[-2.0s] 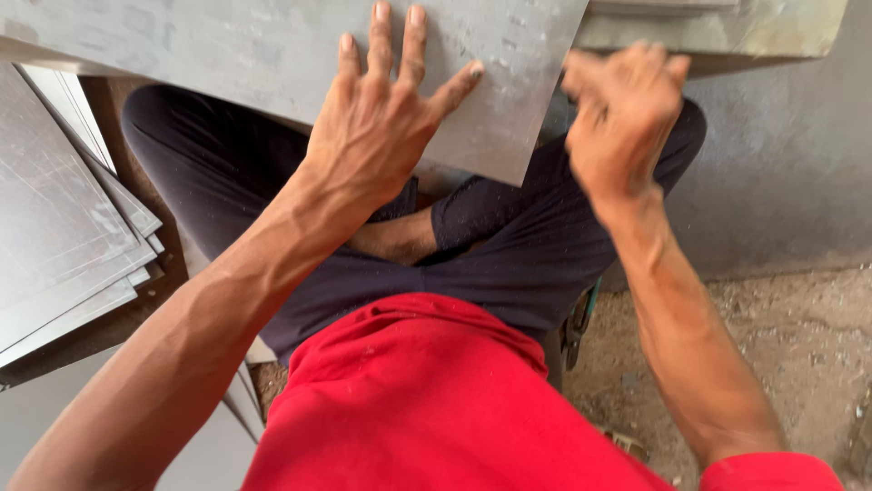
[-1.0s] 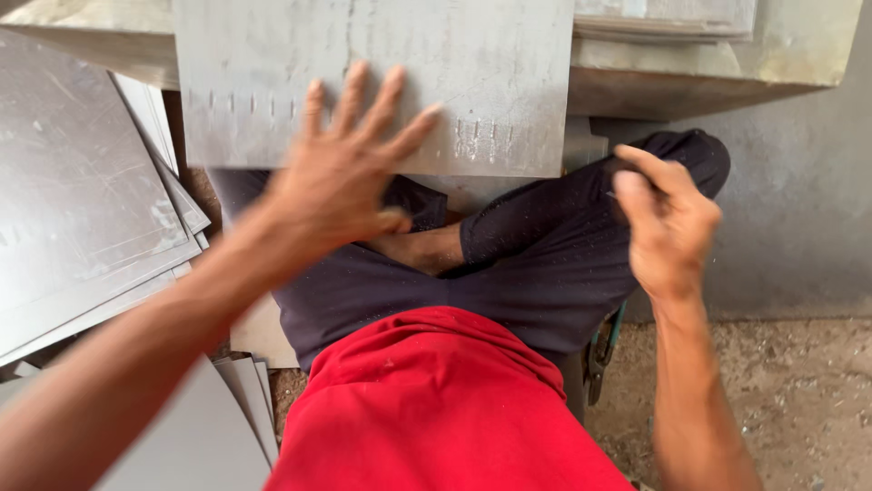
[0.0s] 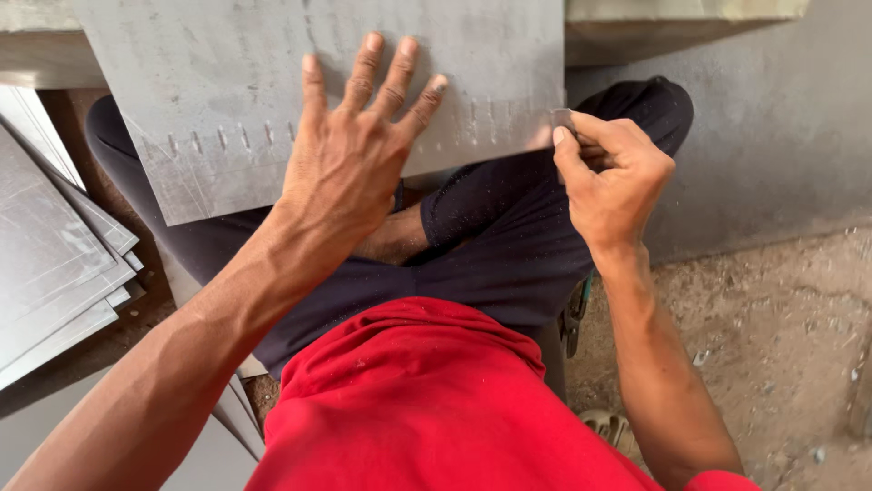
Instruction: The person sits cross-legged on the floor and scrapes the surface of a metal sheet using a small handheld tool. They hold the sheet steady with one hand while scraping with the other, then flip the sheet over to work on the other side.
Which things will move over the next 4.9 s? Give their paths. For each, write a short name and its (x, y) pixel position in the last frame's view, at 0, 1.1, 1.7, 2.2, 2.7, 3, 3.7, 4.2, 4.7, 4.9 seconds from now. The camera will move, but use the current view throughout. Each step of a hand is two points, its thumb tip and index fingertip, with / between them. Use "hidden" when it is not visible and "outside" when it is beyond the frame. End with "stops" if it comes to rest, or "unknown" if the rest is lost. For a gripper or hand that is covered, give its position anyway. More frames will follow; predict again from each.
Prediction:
metal sheet with rows of short marks: (327, 68) (297, 85) (243, 84) (193, 62) (171, 64) (173, 132) outside stops
metal sheet with square marks: outside outside outside outside outside outside outside outside (263, 54) (231, 53)
small dark scraper blade: (560, 120) (396, 184) (485, 73) (491, 142) (496, 207) (476, 245) (420, 296) (576, 325) (630, 175) (563, 121)
left hand: (381, 154)/(447, 78) (361, 166)/(417, 83) (273, 165)/(344, 119) (261, 170)/(338, 110) (331, 253)/(346, 236) (247, 254)/(259, 260) (243, 240)/(230, 219) (411, 150)/(415, 49) (330, 252)/(394, 141) (348, 202)/(427, 135)
right hand: (572, 139)/(581, 126) (428, 181)/(440, 171) (496, 92)/(497, 84) (477, 146)/(459, 149) (473, 200)/(475, 194) (424, 248)/(454, 249) (373, 296)/(376, 260) (561, 313)/(553, 289) (625, 189)/(643, 164) (570, 138)/(578, 125)

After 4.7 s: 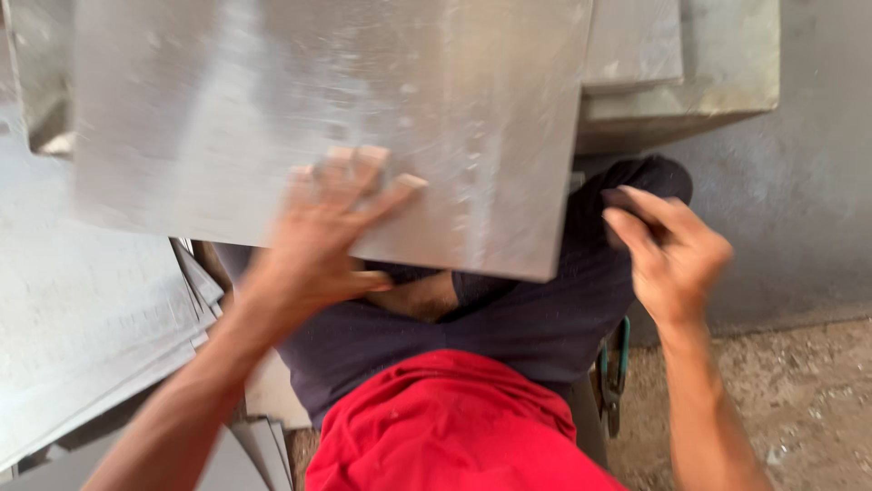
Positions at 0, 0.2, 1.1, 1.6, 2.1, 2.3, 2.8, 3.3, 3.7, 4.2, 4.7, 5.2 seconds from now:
metal sheet with square marks: (327, 116) (300, 118) (300, 101) (354, 109) (345, 110) (337, 117) (287, 121) (269, 125) (282, 127) (323, 146) (344, 145) (357, 150)
small dark scraper blade: (617, 200) (558, 159) hidden hidden hidden (589, 199) (571, 208) (511, 251) (459, 288) (544, 187) (534, 217) (526, 243)
left hand: (367, 270)/(418, 178) (383, 232)/(447, 175) (414, 213)/(467, 145) (445, 194)/(492, 128) (423, 196)/(479, 136) (421, 198)/(477, 137) (338, 198)/(409, 147) (388, 208)/(430, 151) (394, 239)/(417, 178) (366, 212)/(407, 162) (380, 232)/(415, 180) (399, 242)/(435, 161)
right hand: (614, 213)/(628, 191) (565, 173)/(570, 162) (528, 297)/(511, 290) (522, 193)/(534, 189) (630, 223)/(624, 209) (578, 208)/(586, 192) (576, 222)/(583, 208) (500, 175)/(490, 166) (489, 262)/(479, 262) (554, 200)/(553, 188) (501, 183)/(494, 193) (520, 256)/(520, 257)

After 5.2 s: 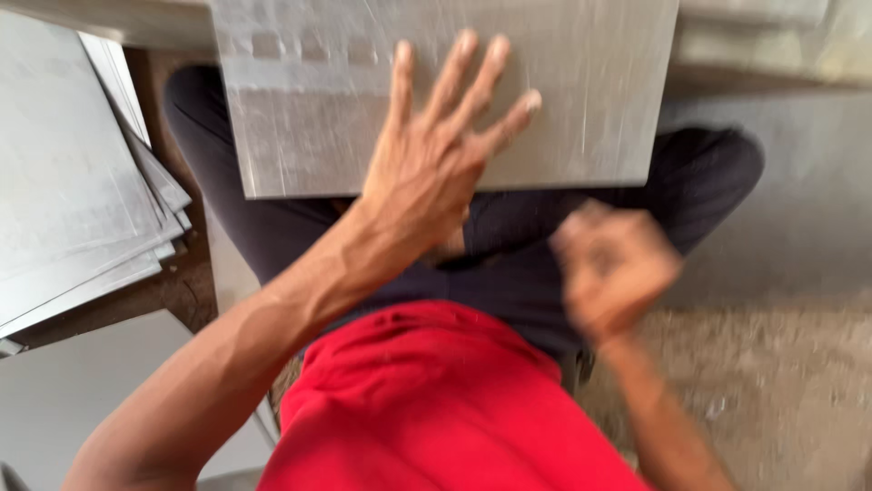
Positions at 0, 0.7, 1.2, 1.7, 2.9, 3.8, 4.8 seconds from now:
metal sheet with square marks: (443, 68) (406, 50) (406, 60) (325, 65) (261, 39) (263, 41) (339, 28)
small dark scraper blade: (590, 211) hidden hidden (565, 115) (651, 190) (548, 190) (502, 172)
left hand: (439, 191)/(507, 94) (445, 210)/(519, 98) (442, 186)/(506, 94) (346, 153)/(434, 95) (372, 158)/(402, 41) (397, 179)/(473, 116) (471, 174)/(557, 84)
right hand: (580, 225)/(580, 227) (717, 153)/(706, 146) (505, 203)/(516, 189) (573, 137)/(582, 125) (653, 204)/(654, 175) (564, 158)/(563, 156) (549, 180)/(561, 185)

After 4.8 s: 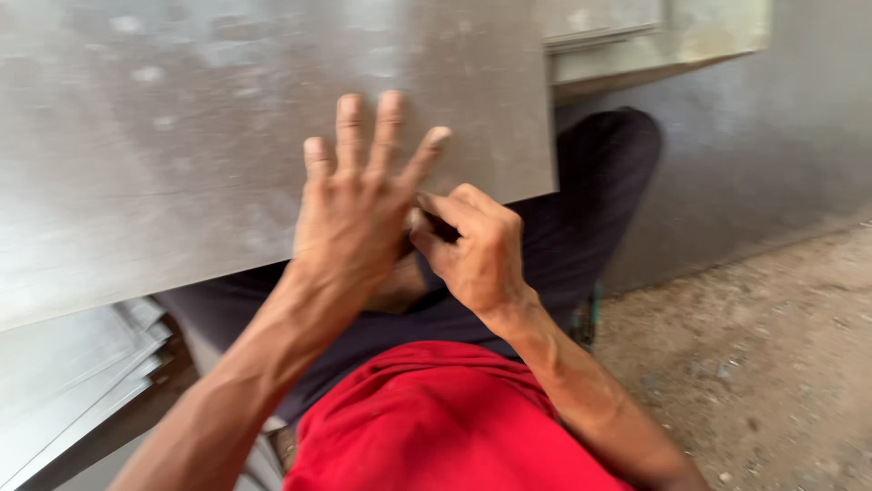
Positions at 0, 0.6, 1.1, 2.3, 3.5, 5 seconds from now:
metal sheet with square marks: (259, 123) (275, 145) (256, 107) (298, 118) (325, 135) (289, 146)
small dark scraper blade: (425, 211) (562, 198) (545, 191) hidden (512, 204) (550, 222)
left hand: (406, 218)/(456, 128) (394, 187)/(448, 121) (300, 197)/(381, 127) (283, 260)/(321, 186) (361, 208)/(410, 135) (311, 222)/(373, 167)
right hand: (468, 210)/(480, 212) (551, 206)/(560, 196) (558, 195)/(563, 185) (573, 192)/(565, 177) (512, 222)/(519, 221) (547, 202)/(555, 193)

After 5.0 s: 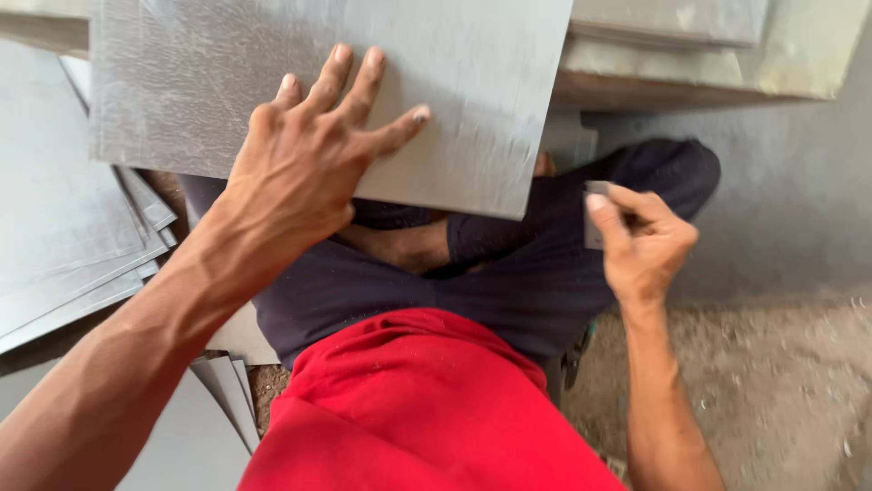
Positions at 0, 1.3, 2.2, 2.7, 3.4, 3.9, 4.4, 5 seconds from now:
metal sheet with square marks: (327, 75) (333, 44) outside (76, 214) stops
metal sheet with a curved scratch: (668, 18) (668, 18) (668, 18) (538, 7) outside (392, 8) (389, 27) (410, 23)
small dark scraper blade: (595, 205) (545, 224) (402, 225) (507, 272) (640, 150) (581, 201) hidden hidden
left hand: (349, 155)/(429, 107) (397, 243)/(394, 223) (431, 307)/(435, 314) unknown
right hand: (597, 183)/(607, 174) (525, 221)/(515, 216) (366, 234)/(363, 221) (503, 274)/(492, 258) (643, 175)/(660, 156) (611, 149)/(593, 147) (586, 240)/(581, 237) (662, 129)/(663, 129)

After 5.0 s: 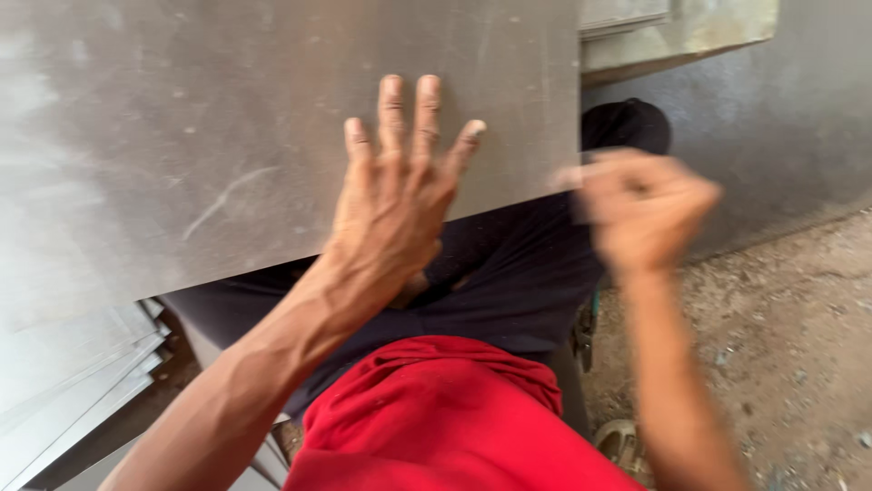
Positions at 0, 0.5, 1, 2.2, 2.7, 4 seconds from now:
metal sheet with a curved scratch: (279, 116) (271, 126) (270, 129) (219, 97) (261, 120) (250, 115)
small dark scraper blade: hidden (567, 193) (569, 189) (475, 82) hidden (469, 158)
left hand: (418, 214)/(473, 111) (410, 197)/(467, 118) (420, 189)/(470, 112) (350, 188)/(396, 131) (198, 282)/(268, 212) (332, 208)/(380, 132)
right hand: (571, 149)/(575, 147) (563, 201)/(571, 188) (573, 200)/(583, 189) (497, 117)/(483, 127) (612, 176)/(594, 150) (479, 180)/(482, 169)

